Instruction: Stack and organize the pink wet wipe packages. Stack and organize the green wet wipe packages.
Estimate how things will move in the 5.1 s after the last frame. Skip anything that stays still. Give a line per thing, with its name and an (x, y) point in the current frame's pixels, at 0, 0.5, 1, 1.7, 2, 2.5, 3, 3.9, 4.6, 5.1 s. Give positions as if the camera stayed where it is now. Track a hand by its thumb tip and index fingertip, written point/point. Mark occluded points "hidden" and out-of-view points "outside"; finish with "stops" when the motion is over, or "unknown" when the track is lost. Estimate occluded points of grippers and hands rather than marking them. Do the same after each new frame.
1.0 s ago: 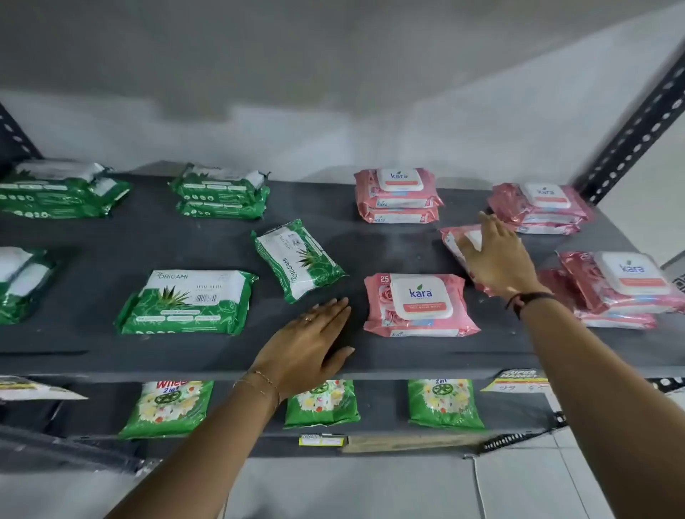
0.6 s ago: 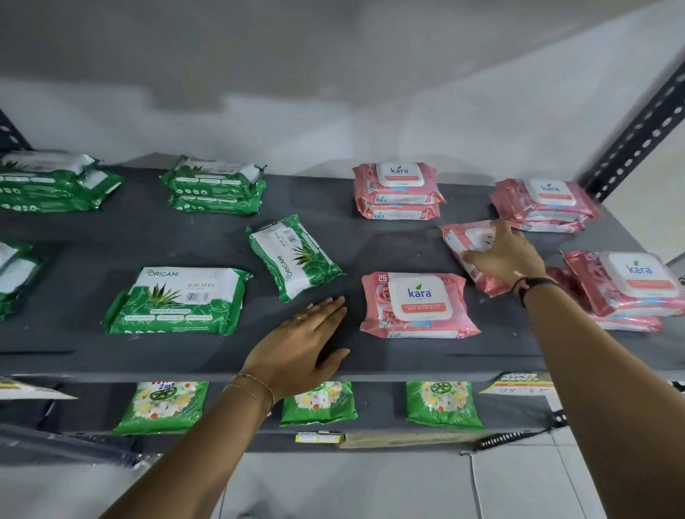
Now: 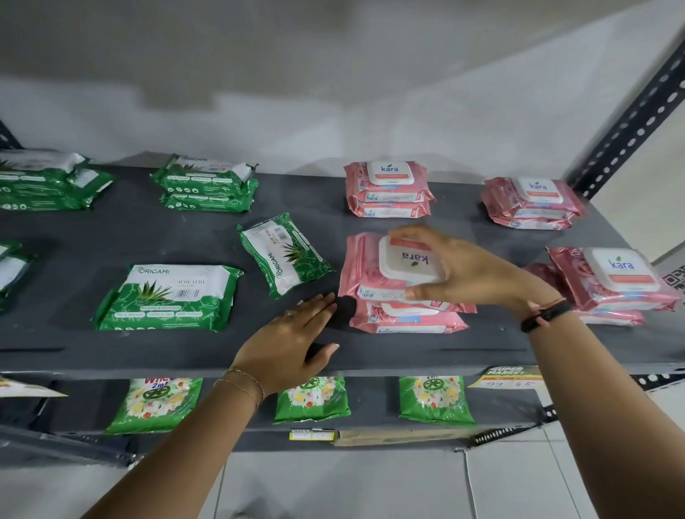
pink Kara wet wipe pack: (400, 270) (400, 282) (409, 288) (410, 287) (407, 282) (397, 283) stops
green Origami wet wipe pack: (283, 254) (283, 254) (283, 254) (283, 254) (283, 254) (283, 254) (272, 253) (148, 291) stops
left hand: (337, 340)/(328, 309) (341, 333)/(329, 311) (335, 342)/(329, 307) (341, 335)/(328, 308) (340, 335)/(328, 308) (306, 326)/(295, 288) (90, 320)/(77, 302) (99, 329)/(99, 308) stops
right hand: (406, 294)/(387, 234) (398, 301)/(387, 251) (396, 288)/(374, 253) (403, 319)/(392, 247) (394, 313)/(396, 245) (342, 254)/(352, 209) (247, 266)/(279, 225) (141, 314)/(134, 261) (188, 274)/(108, 261) (119, 318)/(152, 246)

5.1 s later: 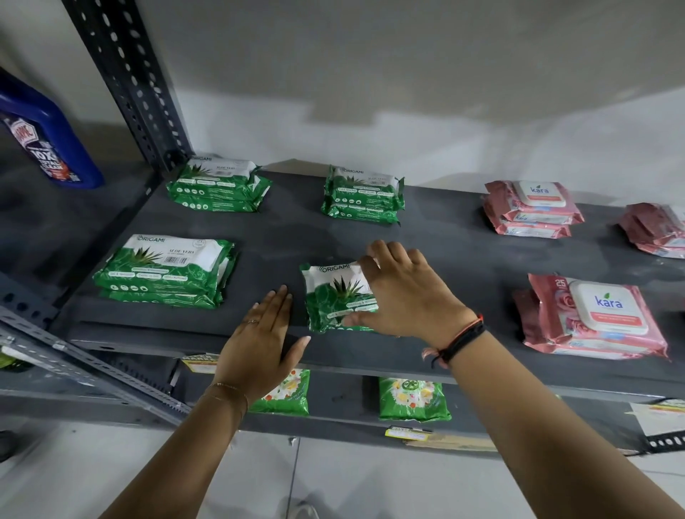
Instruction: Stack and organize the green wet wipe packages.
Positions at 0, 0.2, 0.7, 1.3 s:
green Origami wet wipe pack: (355, 294) (355, 295) (354, 290) (373, 291)
left hand: (308, 325)/(283, 304) (308, 327)/(284, 304) (310, 327)/(284, 304) (390, 250)/(359, 214)
right hand: (344, 320)/(357, 256) (366, 319)/(347, 251) (357, 319)/(352, 249) (582, 264)/(577, 239)

